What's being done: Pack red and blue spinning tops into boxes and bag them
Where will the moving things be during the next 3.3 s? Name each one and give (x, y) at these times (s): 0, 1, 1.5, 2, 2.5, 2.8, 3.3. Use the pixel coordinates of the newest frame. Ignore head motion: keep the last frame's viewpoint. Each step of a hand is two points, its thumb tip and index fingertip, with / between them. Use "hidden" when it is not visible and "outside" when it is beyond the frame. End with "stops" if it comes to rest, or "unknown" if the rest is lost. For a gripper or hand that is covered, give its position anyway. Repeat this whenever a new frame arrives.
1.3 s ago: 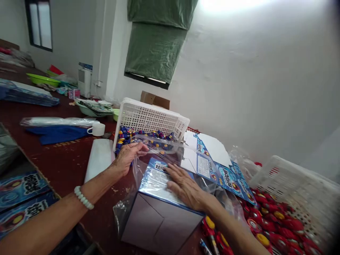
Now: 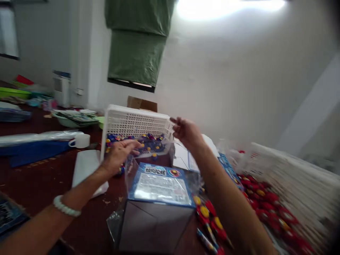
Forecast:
clear plastic wrapping bag: (151, 157) hidden hidden (147, 161) (162, 163) (159, 173) (159, 184)
right hand: (178, 120)/(172, 125) outside unknown

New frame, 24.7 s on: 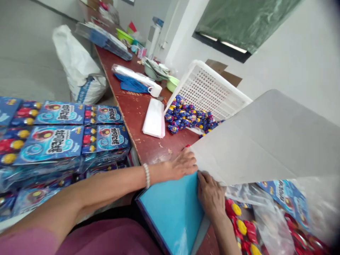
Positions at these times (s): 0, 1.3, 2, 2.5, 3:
open display box with white lid: (212, 170) (196, 153) (220, 171) (211, 167) (208, 168)
light blue cardboard insert: (173, 209) (174, 184) (189, 199) stops
red spinning top toy: hidden (229, 227) (213, 188) (207, 163) (196, 157)
left hand: (189, 170)/(196, 172) (176, 187)/(183, 175) (201, 192)/(197, 190) (189, 237)/(194, 198) (185, 232)/(191, 200)
right hand: (202, 182)/(197, 173) (232, 231)/(233, 220) (229, 198)/(229, 180) (204, 165)/(211, 154) (192, 161)/(198, 147)

